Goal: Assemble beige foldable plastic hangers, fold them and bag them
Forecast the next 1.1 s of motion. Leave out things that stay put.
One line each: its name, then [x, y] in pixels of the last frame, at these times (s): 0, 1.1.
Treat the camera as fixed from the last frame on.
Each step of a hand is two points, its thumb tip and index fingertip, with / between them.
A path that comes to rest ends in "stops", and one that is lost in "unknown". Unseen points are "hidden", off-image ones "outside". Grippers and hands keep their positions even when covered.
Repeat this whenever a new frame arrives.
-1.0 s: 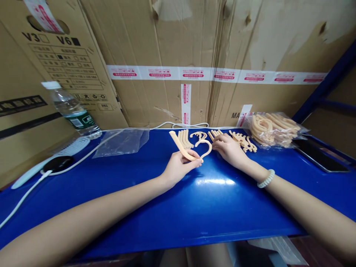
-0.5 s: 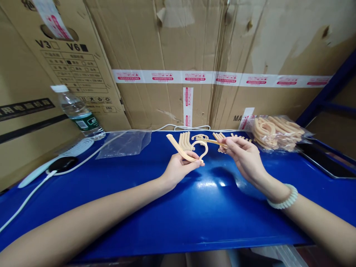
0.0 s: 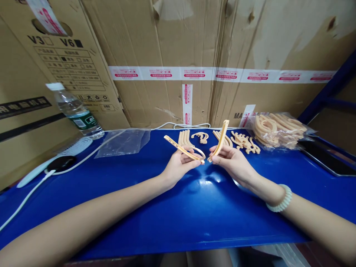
right hand: [211, 158]/[210, 150] [205, 165]/[208, 160]

